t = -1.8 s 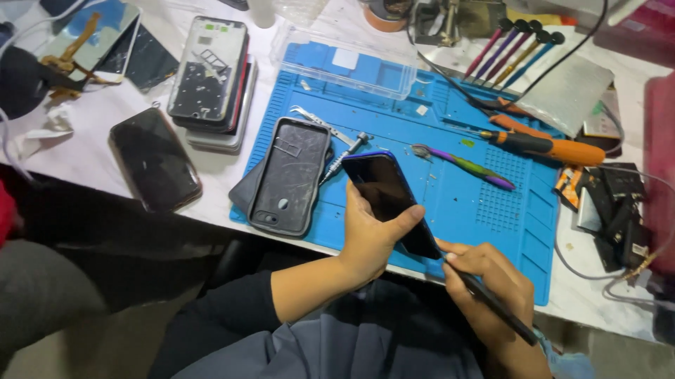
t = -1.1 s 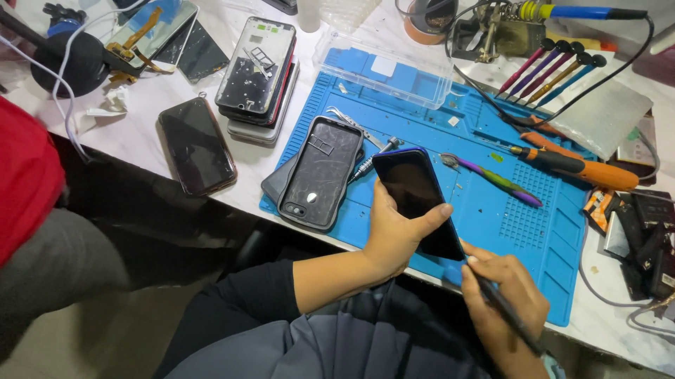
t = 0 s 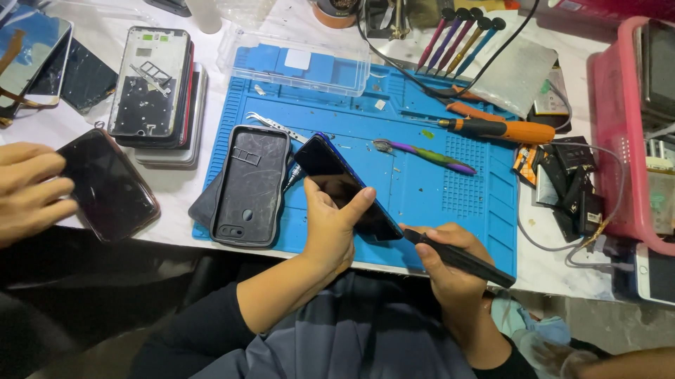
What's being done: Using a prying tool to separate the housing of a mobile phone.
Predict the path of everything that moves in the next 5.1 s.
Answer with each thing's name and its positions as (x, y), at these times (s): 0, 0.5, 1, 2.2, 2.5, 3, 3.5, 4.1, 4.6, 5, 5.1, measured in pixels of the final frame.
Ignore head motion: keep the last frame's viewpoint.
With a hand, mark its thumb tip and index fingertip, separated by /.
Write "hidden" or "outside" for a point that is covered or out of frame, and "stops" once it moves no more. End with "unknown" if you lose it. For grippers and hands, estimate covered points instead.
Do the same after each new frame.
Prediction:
blue smartphone: (347, 187) (344, 185) (348, 186) (351, 187) (358, 201) (348, 203) (361, 200) (383, 211) (395, 207) (428, 236) (425, 233)
black prying knife: (460, 258) (449, 273) (446, 283) (465, 268) (524, 254) (484, 175) (485, 185) (441, 271) (471, 261) (511, 255) (522, 259)
orange and black rotary tool: (494, 128) (494, 128) (494, 128) (494, 128) (494, 128) (487, 154) (488, 159) (498, 167) stops
left hand: (372, 191)/(336, 171) (367, 185)/(335, 174) (381, 188)/(336, 160) (383, 189)/(330, 152) (379, 204)/(345, 187) (352, 205)/(308, 152) (352, 203)/(319, 174) (370, 205)/(344, 173) (376, 207)/(352, 186) (436, 261)/(439, 204) (439, 255)/(439, 201)
right hand: (418, 245)/(427, 234) (405, 245)/(413, 241) (402, 243)/(405, 243) (417, 241)/(422, 238) (507, 215)/(499, 197) (516, 154)/(502, 139) (491, 163)/(499, 149) (420, 250)/(424, 236) (450, 237)/(451, 228) (480, 236)/(476, 234) (487, 237)/(473, 235)

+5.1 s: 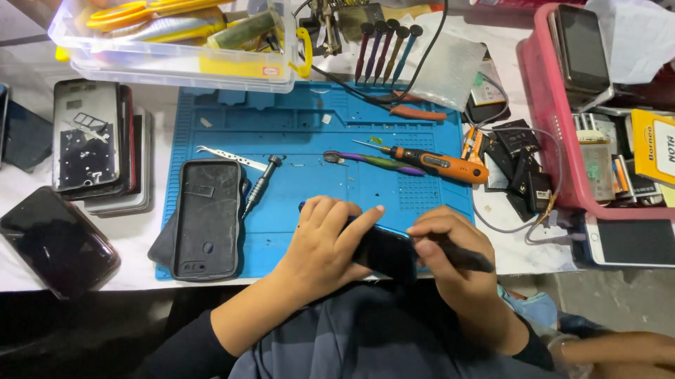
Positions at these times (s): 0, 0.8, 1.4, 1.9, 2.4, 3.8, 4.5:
blue smartphone: (369, 242) (358, 247) (362, 239) (368, 239) (370, 243) (355, 234) (359, 233)
black prying knife: (456, 253) (456, 288) (430, 303) (443, 298) (464, 273) (445, 280) (448, 244)
left hand: (386, 261)/(378, 209) (376, 279)/(356, 214) (380, 241)/(362, 213) (386, 239)/(365, 212) (387, 243)/(367, 216) (350, 211)/(367, 221) (358, 209)/(375, 208)
right hand: (422, 238)/(411, 236) (405, 272)/(421, 256) (401, 262)/(409, 260) (411, 260)/(416, 257) (420, 256)/(436, 245) (414, 250)/(421, 249) (417, 245)/(430, 232)

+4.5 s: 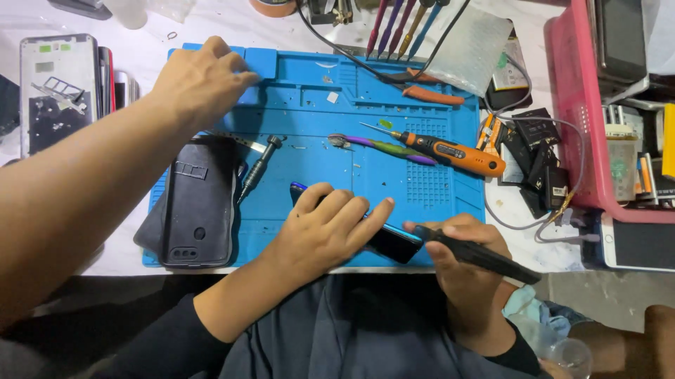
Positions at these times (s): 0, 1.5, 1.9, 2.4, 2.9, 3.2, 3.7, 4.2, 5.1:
blue smartphone: (367, 228) (352, 222) (345, 218) (336, 212) (320, 209) (319, 204) stops
black prying knife: (475, 254) (444, 252) (425, 267) (390, 275) (413, 188) (393, 191) stops
left hand: (368, 202)/(386, 202) (375, 235)/(364, 203) (328, 232)/(271, 171) (328, 215)/(301, 172) (308, 210)/(298, 159) (308, 208)/(299, 159) (299, 220)/(303, 163) (300, 229)/(299, 163) (309, 228)/(295, 166)
right hand: (429, 244)/(445, 232) (391, 240)/(398, 228) (388, 236)/(394, 237) (373, 269)/(375, 252) (400, 193)/(421, 189) (363, 234)/(376, 196) (337, 271)/(340, 220) (342, 268)/(340, 219) (347, 256)/(339, 220)

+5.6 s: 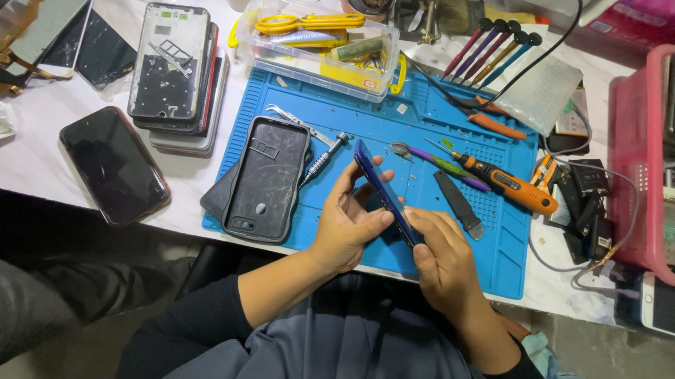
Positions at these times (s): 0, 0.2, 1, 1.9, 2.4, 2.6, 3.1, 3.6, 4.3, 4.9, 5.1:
left hand: (390, 215)/(371, 159) (390, 215)/(371, 158) (389, 215)/(372, 161) (376, 212)/(366, 159) stops
right hand: (418, 244)/(404, 219) (419, 243)/(405, 216) (421, 244)/(404, 215) (407, 248)/(400, 217) stops

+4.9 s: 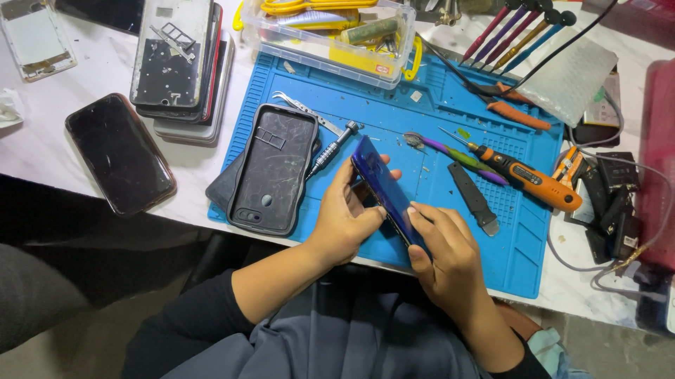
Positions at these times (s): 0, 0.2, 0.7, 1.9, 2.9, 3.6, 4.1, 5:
left hand: (386, 206)/(379, 157) (387, 207)/(378, 156) (385, 208)/(377, 155) (401, 222)/(379, 152) (400, 226)/(376, 149) (406, 237)/(366, 147) stops
right hand: (411, 249)/(409, 213) (415, 248)/(410, 213) (413, 248)/(409, 214) (419, 241)/(409, 213) (419, 232)/(422, 214) (401, 210)/(409, 209) stops

